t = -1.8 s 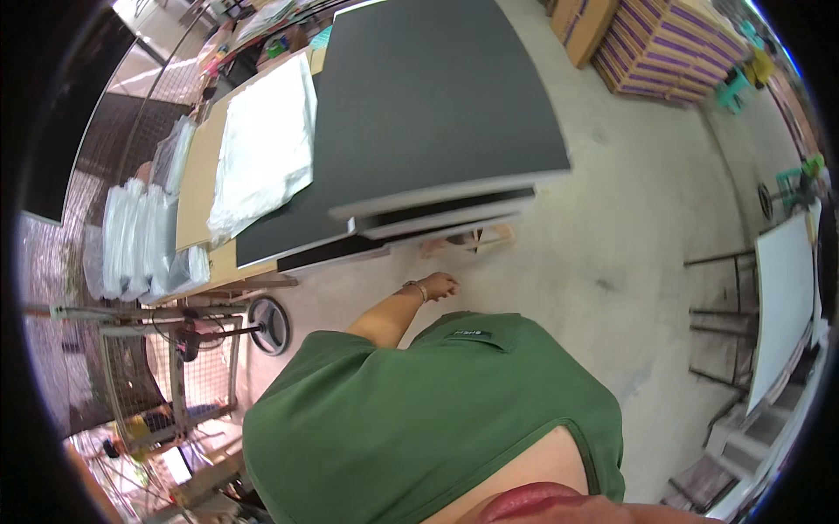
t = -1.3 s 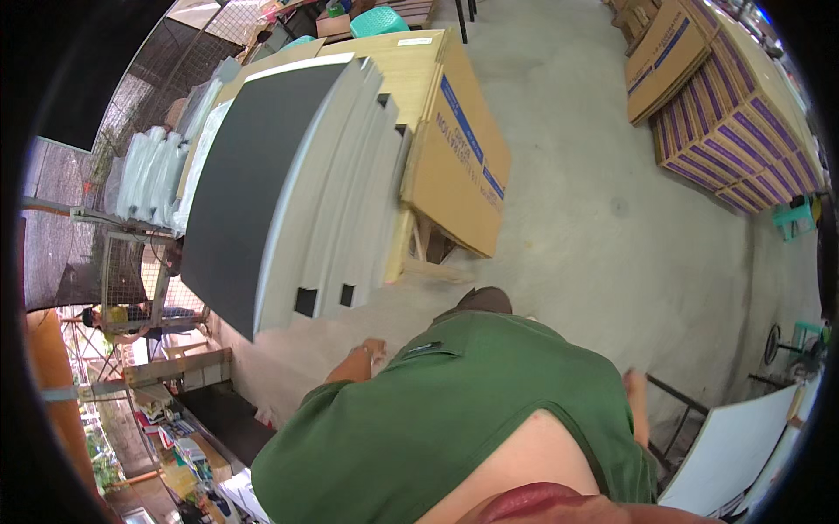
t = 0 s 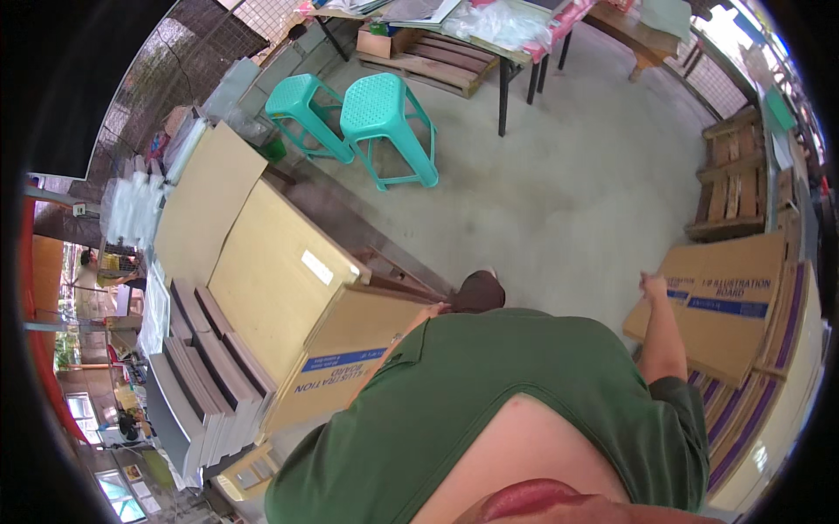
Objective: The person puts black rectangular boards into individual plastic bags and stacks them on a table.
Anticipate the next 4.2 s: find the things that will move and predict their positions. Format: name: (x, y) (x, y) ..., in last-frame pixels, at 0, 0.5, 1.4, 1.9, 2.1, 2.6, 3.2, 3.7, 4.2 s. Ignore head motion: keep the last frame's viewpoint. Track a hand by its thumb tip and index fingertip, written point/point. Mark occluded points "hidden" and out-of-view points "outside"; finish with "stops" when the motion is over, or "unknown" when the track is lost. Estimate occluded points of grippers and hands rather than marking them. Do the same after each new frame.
teal plastic stool: (385, 124) (385, 124) (354, 97) (401, 68) (397, 77) (375, 84) (391, 80) (404, 78) hidden
left hand: (442, 308)/(447, 323) (384, 165)/(394, 183) (363, 92)/(373, 104) (378, 7)/(380, 3) (393, 9)/(397, 2) (395, 28)/(401, 20) (397, 28)/(403, 20) (398, 25)/(401, 18) (342, 16)/(346, 13)
right hand: (643, 275)/(643, 280) (550, 135)/(552, 146) (449, 17)/(448, 23) (446, 54)/(445, 60) (451, 54)/(449, 59) (457, 56)/(457, 62) (437, 64)/(439, 70) (410, 74)/(415, 80) (426, 11)/(430, 13)

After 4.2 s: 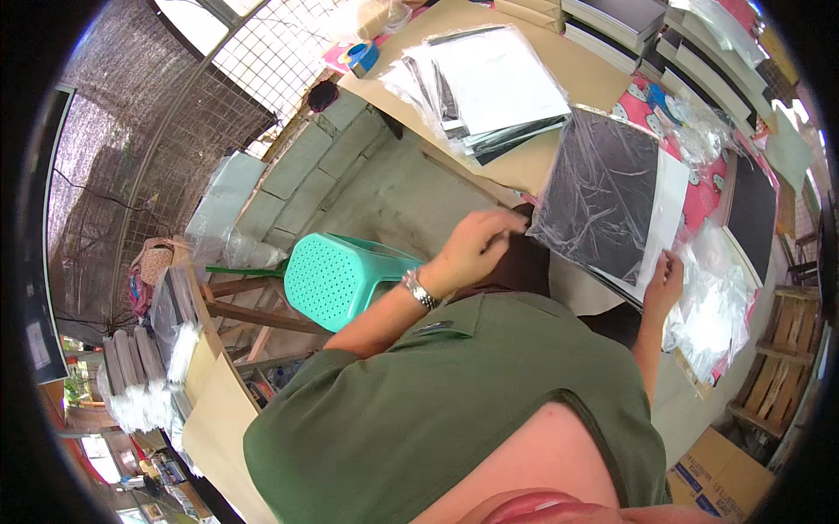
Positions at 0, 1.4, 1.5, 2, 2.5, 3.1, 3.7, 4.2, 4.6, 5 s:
black board in a plastic bag: (598, 194) (600, 191) (604, 194) (604, 194) (617, 177) (491, 80) (497, 77) (513, 78) stops
left hand: (507, 245)/(520, 234) (547, 173)/(539, 162) (555, 184)/(545, 177) (549, 209)/(530, 190) (558, 189)/(555, 160) (459, 104)/(434, 93) (482, 150)/(481, 140) (491, 150)/(489, 139) (578, 215)/(579, 207) (598, 219)/(602, 231)
right hand: (661, 258)/(660, 257) (646, 256)/(654, 254) (647, 257)/(654, 255) (633, 265)/(642, 259) (623, 278)/(621, 277) (628, 220)/(625, 224) (684, 311)/(693, 306) (665, 324)/(677, 320) (694, 276)/(699, 275) (638, 232)/(648, 231)

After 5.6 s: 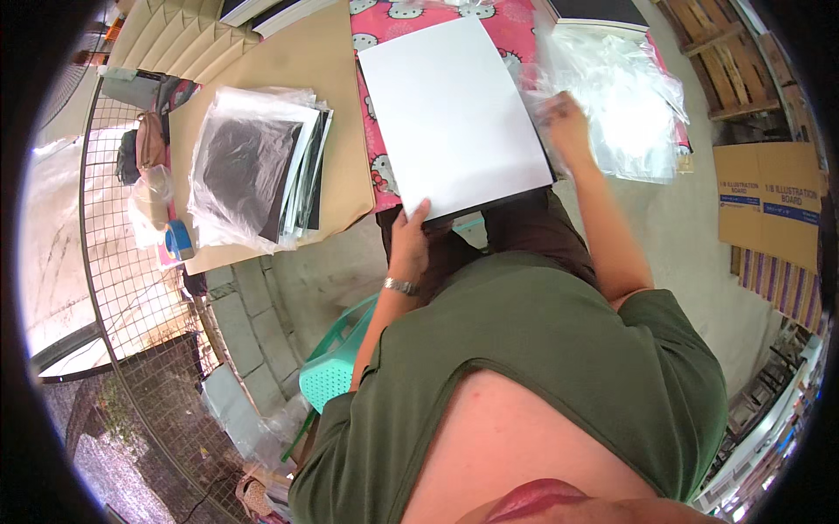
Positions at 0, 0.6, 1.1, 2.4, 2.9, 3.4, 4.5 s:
white-faced board: (454, 118) (442, 111) (442, 111) (442, 111) (442, 111) (438, 137) (359, 48)
clear plastic bag: (551, 115) (493, 180) (440, 183) (449, 180) (439, 116) (398, 48) (356, 39)
left hand: (425, 201)/(428, 198) (423, 198)/(426, 193) (364, 193)/(372, 194) (377, 209)/(388, 191) (343, 150)/(355, 135) (344, 73)/(346, 70) (286, 99)/(290, 95)
right hand: (555, 101)/(559, 97) (431, 249)/(424, 237) (562, 193)/(573, 168) (499, 82)/(476, 85) (490, 45)/(480, 46) (466, 29)/(469, 31) (504, 26)/(490, 15)

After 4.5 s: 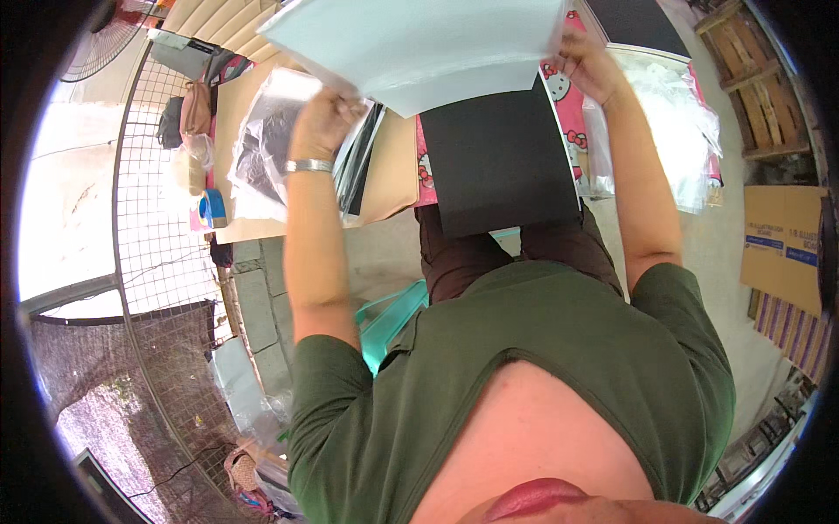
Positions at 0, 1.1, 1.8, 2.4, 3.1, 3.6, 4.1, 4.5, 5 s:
white-faced board: (426, 46) (418, 70) (470, 105) (450, 137) (290, 135) (311, 136) stops
clear plastic bag: (426, 37) (416, 73) (465, 96) (448, 133) (289, 137) (310, 136) stops
clear plastic bag: hidden hidden hidden hidden (645, 104) (554, 60) (488, 201) (464, 210) (486, 196)
left hand: (347, 84)/(351, 81) (410, 146)/(411, 139) (410, 151)/(403, 142) (411, 188)/(420, 184) (277, 182)/(270, 187) (417, 132)/(416, 121) (444, 192)/(451, 177) (420, 177)/(424, 161) (441, 171)/(433, 162)
right hand: (561, 45)/(548, 32) (519, 97)/(526, 85) (548, 139)/(549, 124) (544, 149)/(540, 145) (665, 64)/(686, 66) (496, 84)/(497, 83) (454, 191)/(415, 159) (455, 142)/(461, 145) (478, 116)/(483, 123)

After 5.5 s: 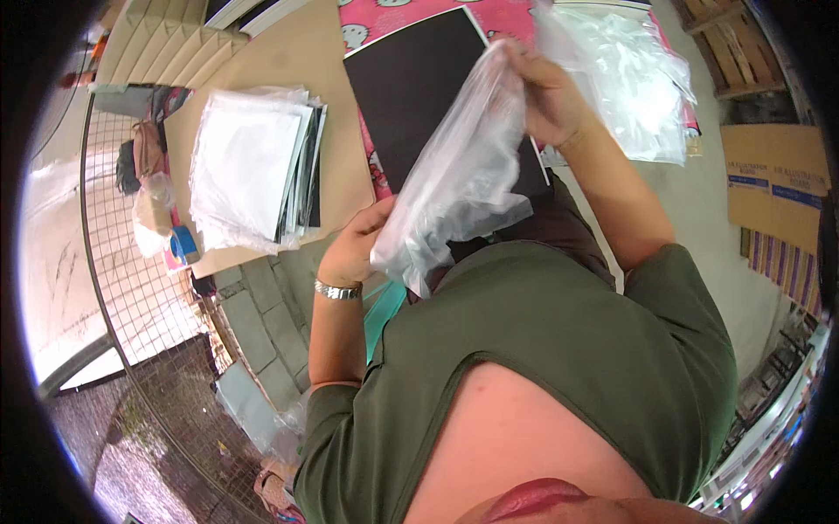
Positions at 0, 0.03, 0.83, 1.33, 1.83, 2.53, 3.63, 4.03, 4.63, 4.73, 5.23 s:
black rectangular board: (422, 98) (422, 98) (422, 98) (452, 136) (408, 74) (379, 41) (335, 118) (257, 158) (244, 161) stops
clear plastic bag: (456, 177) (460, 180) (453, 100) (412, 48) (304, 9) (378, 48) (331, 118) (253, 164) (241, 163) stops
clear plastic bag: hidden hidden hidden hidden hidden hidden hidden (618, 95) (567, 99) (539, 116) (469, 176)
left hand: (371, 209)/(391, 189) (371, 212)/(393, 190) (370, 168)/(382, 158) (349, 61)/(352, 68) (232, 19)/(242, 26) (351, 147)/(354, 144) (299, 226)/(301, 220) (274, 224)/(276, 230) (481, 176)/(458, 116) (497, 179)/(481, 121) (404, 145)/(406, 121)
right hand: (502, 66)/(480, 77) (502, 61)/(479, 72) (506, 7)/(491, 12) (469, 14)/(470, 9) outside (528, 72)/(515, 66) (500, 154)/(493, 133) (612, 132)/(632, 127) (510, 137)/(492, 123) (478, 161)/(462, 146) (452, 102)/(450, 101)

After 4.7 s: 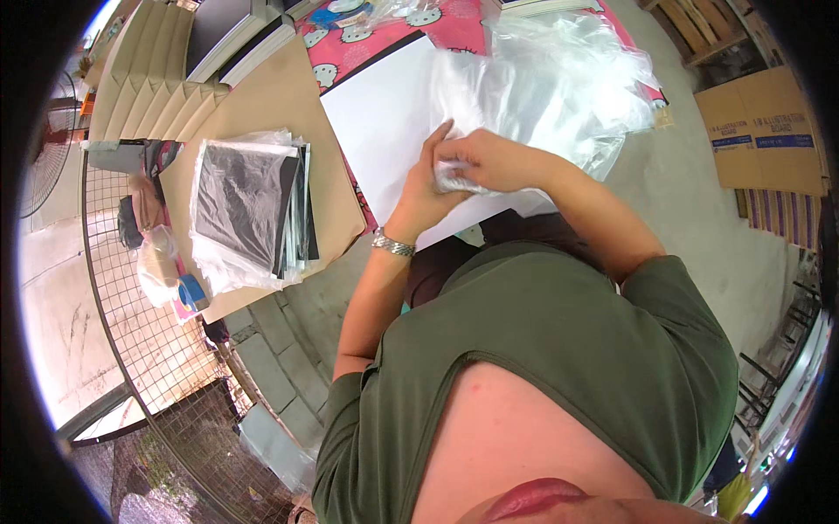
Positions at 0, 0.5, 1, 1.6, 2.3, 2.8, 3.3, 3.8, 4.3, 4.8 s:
white-faced board: (393, 131) (393, 131) (393, 131) (393, 131) (393, 131) (413, 142) (413, 148) (314, 103) (360, 83) (406, 197)
clear plastic bag: (505, 118) (447, 185) (430, 160) (412, 212) (390, 212) (362, 89) (368, 60) (295, 28) (364, 81) (417, 192)
crumpled clear plastic bag: hidden hidden hidden hidden hidden (359, 208) (386, 198) (295, 229) (416, 250) (389, 263)
left hand: (475, 185)/(452, 133) (384, 166)/(383, 144) (366, 153)/(356, 145) (335, 194)/(356, 191) (299, 221)/(331, 202) (308, 117)/(314, 118) (318, 101)/(317, 101) (174, 119)/(185, 114) (355, 202)/(366, 193) (406, 293)/(410, 299)
right hand: (455, 170)/(438, 159) (421, 119)/(420, 118) (391, 85)/(408, 88) (429, 166)/(425, 173) (459, 129)/(452, 139) (422, 37)/(415, 26) (423, 32)/(425, 30) outside (512, 113)/(503, 110) (518, 237)/(515, 240)

